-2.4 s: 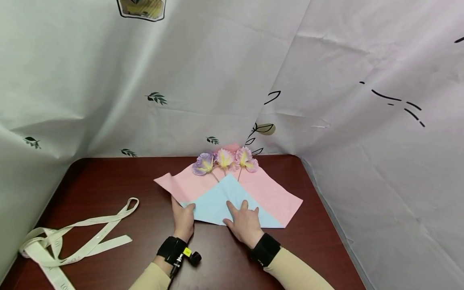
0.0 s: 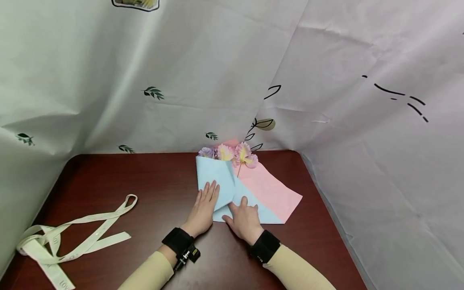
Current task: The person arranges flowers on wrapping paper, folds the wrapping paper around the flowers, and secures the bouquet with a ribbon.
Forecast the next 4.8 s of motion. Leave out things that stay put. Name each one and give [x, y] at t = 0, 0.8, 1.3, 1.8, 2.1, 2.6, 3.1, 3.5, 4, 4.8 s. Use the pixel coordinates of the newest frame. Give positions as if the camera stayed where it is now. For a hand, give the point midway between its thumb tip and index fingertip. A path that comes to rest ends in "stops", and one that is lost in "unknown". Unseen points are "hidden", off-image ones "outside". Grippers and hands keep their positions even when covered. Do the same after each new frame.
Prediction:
left hand: [212, 199] [215, 209] [216, 211] [217, 212] [219, 212] [217, 209] [222, 206] [215, 189] [216, 186] [215, 185]
right hand: [227, 210] [232, 211] [234, 215] [234, 216] [234, 216] [239, 218] [242, 224] [238, 226] [238, 229] [237, 233]

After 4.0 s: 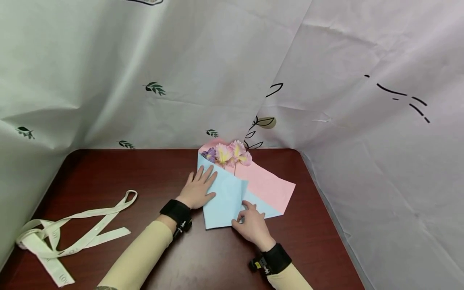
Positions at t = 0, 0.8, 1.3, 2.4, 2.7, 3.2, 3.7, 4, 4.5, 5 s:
left hand: [216, 184] [216, 182] [211, 172] [219, 170] [219, 171] [214, 170] [211, 172] [212, 177] [224, 208] [225, 217]

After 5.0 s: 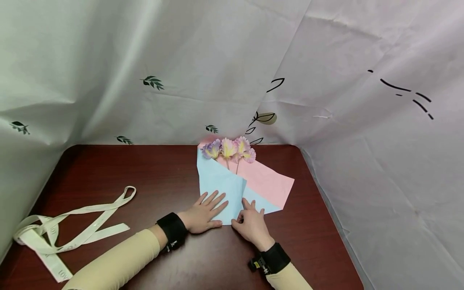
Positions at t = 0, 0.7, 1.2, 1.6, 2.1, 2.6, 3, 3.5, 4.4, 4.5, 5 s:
left hand: [225, 214] [208, 173] [206, 167] [209, 179] [218, 218] stops
right hand: [237, 227] [238, 227] [238, 226] [238, 227] [238, 225] [230, 215] [210, 240] [219, 236] [245, 228] [246, 226] [278, 202]

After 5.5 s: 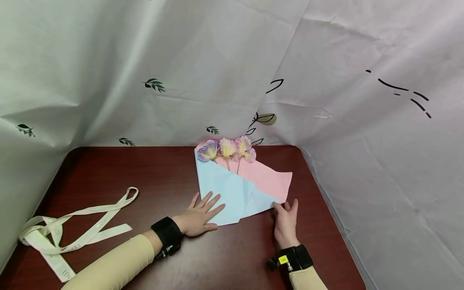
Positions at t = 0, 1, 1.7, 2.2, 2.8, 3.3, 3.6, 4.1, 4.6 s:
pink and blue wrapping paper with flowers: [232, 183] [232, 182] [232, 181] [233, 181] [232, 182] [230, 181] [223, 181] [219, 181] [218, 181]
right hand: [287, 202] [255, 206] [255, 209] [259, 203] [259, 201] [252, 200] [244, 199] [235, 206] [233, 209]

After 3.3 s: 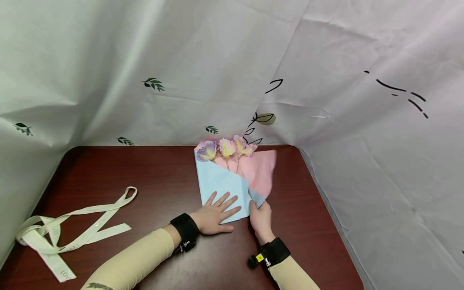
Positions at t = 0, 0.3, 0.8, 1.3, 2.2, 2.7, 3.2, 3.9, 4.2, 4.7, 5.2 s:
pink and blue wrapping paper with flowers: [229, 180] [222, 180] [219, 180] [217, 180] stops
left hand: [237, 220] [237, 220] [235, 222] [234, 222] [226, 222] [243, 218] [227, 203] [229, 210] [230, 211] [230, 217] [231, 217]
right hand: [251, 200] [244, 198] [234, 205] [232, 208] [228, 212] [227, 216] [229, 214] [230, 213] [227, 212] [232, 189] [230, 166]

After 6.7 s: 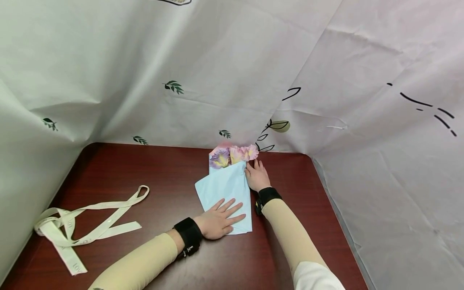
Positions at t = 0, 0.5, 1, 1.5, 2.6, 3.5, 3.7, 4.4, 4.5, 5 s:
right hand: [247, 166] [250, 164] [248, 182] [249, 211] [246, 177] [247, 170] [247, 173] [237, 170] [235, 169] [236, 179]

